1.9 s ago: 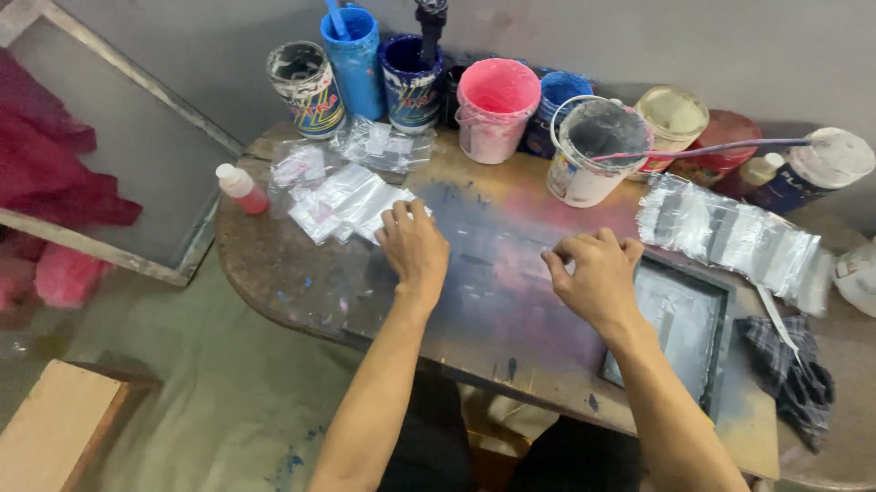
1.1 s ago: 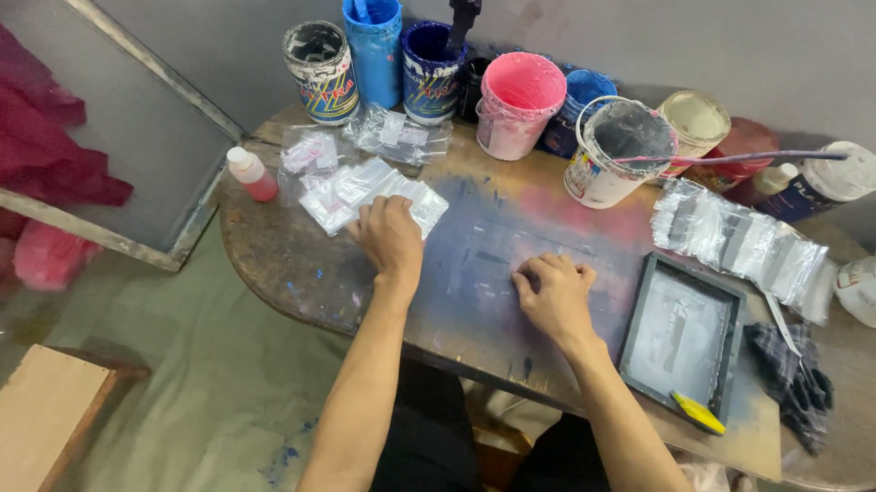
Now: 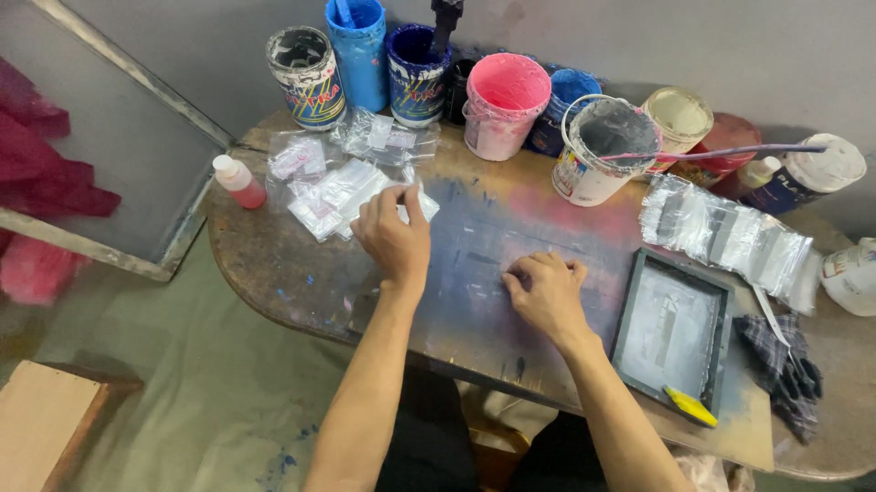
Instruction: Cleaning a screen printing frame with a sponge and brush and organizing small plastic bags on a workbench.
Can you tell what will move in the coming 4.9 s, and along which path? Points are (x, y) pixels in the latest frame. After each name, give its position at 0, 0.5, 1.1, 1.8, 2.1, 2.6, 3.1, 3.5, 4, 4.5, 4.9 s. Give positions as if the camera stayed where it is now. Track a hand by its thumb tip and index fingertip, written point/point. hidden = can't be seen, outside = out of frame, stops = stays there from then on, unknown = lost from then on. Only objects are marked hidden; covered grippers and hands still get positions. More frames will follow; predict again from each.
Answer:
clear plastic bag: hidden (496, 234) (507, 261) (537, 265) (539, 268) (560, 272) (577, 272) (546, 270) (546, 271) (565, 271) (566, 266)
stack of small clear plastic bags: (370, 195) (389, 210) (387, 210) (376, 206) stops
left hand: (413, 186)/(409, 195) (510, 256)/(514, 249) (417, 228)/(424, 204) (451, 235)/(449, 214) (421, 215)/(424, 187) (556, 260)/(551, 241) (529, 243)/(515, 251) (497, 236)/(487, 239) (487, 239)/(480, 221) (499, 255)/(504, 228) (522, 289)/(527, 264)
right hand: (506, 278)/(509, 277) (513, 241)/(508, 249) (541, 267)/(544, 266) (576, 274)/(574, 273) (569, 274)/(571, 277) (562, 261)/(574, 282) (581, 271)/(602, 262) (573, 280)/(568, 241) (589, 280)/(593, 254) (516, 309)/(544, 273) (528, 312)/(552, 273)

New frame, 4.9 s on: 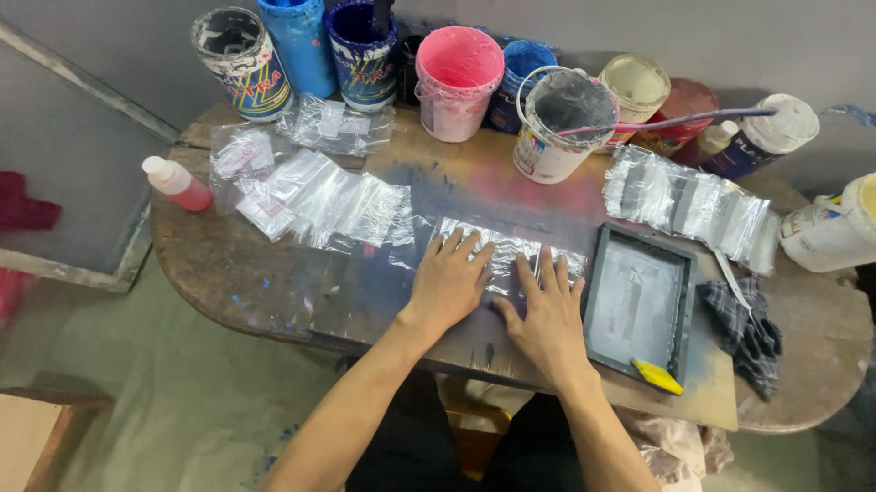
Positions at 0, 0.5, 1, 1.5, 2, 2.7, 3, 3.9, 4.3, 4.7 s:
clear plastic bag: (509, 258) (500, 265) (502, 266) (462, 253) stops
small dark screen printing frame: (638, 305) (638, 305) (640, 305) (630, 288) (589, 281) stops
long pink and purple paint stick: (667, 123) (667, 123) (667, 123) (667, 123) (667, 123) (667, 123) (667, 123) (667, 123) (645, 121) (666, 125)
left hand: (490, 274)/(494, 248) (549, 301)/(554, 263) (560, 304)/(562, 263) (563, 286)/(567, 257) (541, 273)/(541, 249) (538, 271)/(537, 251) (537, 272)/(537, 250) (540, 267)/(537, 245) (543, 268)/(537, 251) (542, 267)/(535, 252)
right hand: (496, 298)/(519, 257) (692, 331)/(709, 329) (685, 330)/(690, 321) (676, 312)/(683, 300) (631, 302)/(640, 294) (626, 304)/(635, 294) (626, 301)/(634, 293) (684, 153)/(705, 141) (647, 113)/(636, 129) (680, 112)/(660, 128)

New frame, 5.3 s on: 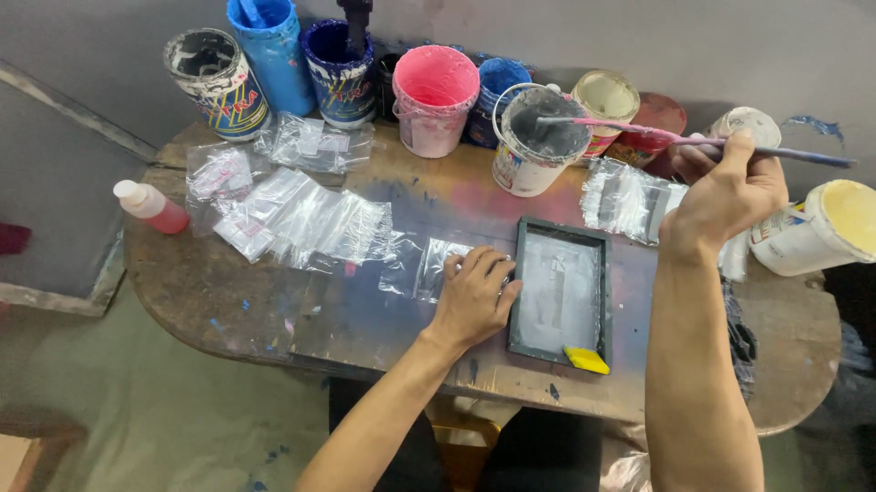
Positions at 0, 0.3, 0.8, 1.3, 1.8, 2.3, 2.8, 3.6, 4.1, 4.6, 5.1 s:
long pink and purple paint stick: (691, 141) (698, 145) (748, 196) (714, 278) (711, 278) (708, 281) (714, 278) (718, 264) (670, 146) (632, 122) (673, 128)
right hand: (747, 132)/(715, 141) (762, 143)/(741, 157) outside/(867, 235) (750, 265)/(721, 282) (745, 267)/(710, 279) (732, 264)/(703, 276) (741, 263)/(706, 275) (790, 260)/(755, 273) (710, 134)/(679, 150) (646, 100)/(625, 118) (711, 103)/(681, 123)

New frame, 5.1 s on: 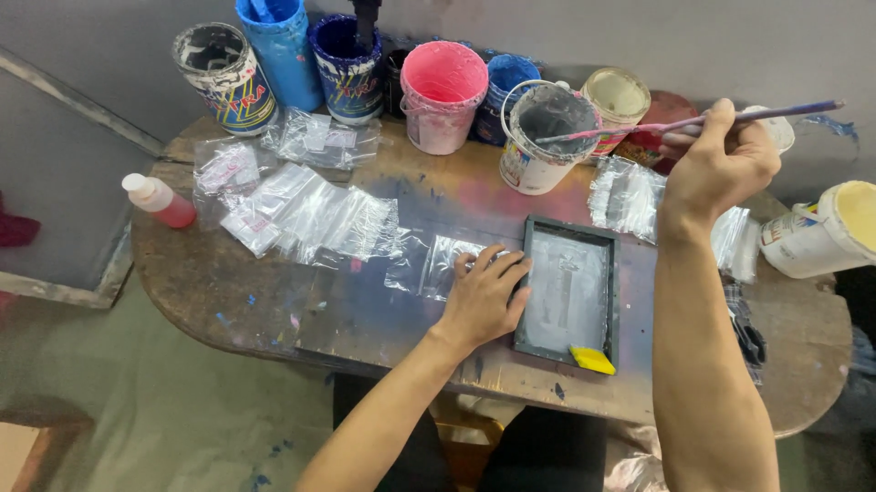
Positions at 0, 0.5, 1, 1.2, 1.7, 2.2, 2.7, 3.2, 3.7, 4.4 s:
yellow sponge squeegee: (591, 359) (591, 359) (591, 359) (591, 359) (591, 359) (591, 359) (591, 359) (591, 359) (591, 353) (589, 255)
long pink and purple paint stick: (687, 124) (717, 125) (729, 250) (714, 261) (715, 259) (741, 176) (652, 127) (652, 137) stops
right hand: (727, 100)/(695, 120) (811, 123)/(792, 141) (816, 241)/(791, 249) (754, 247)/(722, 263) (749, 240)/(722, 260) outside/(845, 215) (668, 109)/(650, 135) (613, 295)/(617, 285) (595, 368)/(594, 353) (596, 257)/(599, 251)

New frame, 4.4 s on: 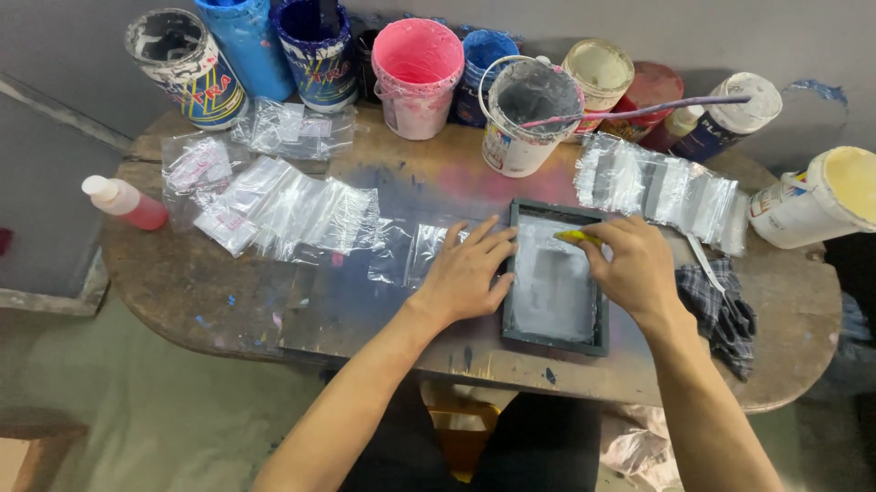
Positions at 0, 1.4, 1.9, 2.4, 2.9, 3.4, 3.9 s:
yellow sponge squeegee: (575, 238) (550, 262) (549, 294) (551, 316) (565, 272) (552, 256) (552, 319)
right hand: (582, 240)/(585, 234) (562, 266)/(559, 263) (561, 301)/(559, 298) (561, 323)/(559, 321) (582, 275)/(582, 271) (563, 258)/(560, 256) (579, 329)/(558, 320)

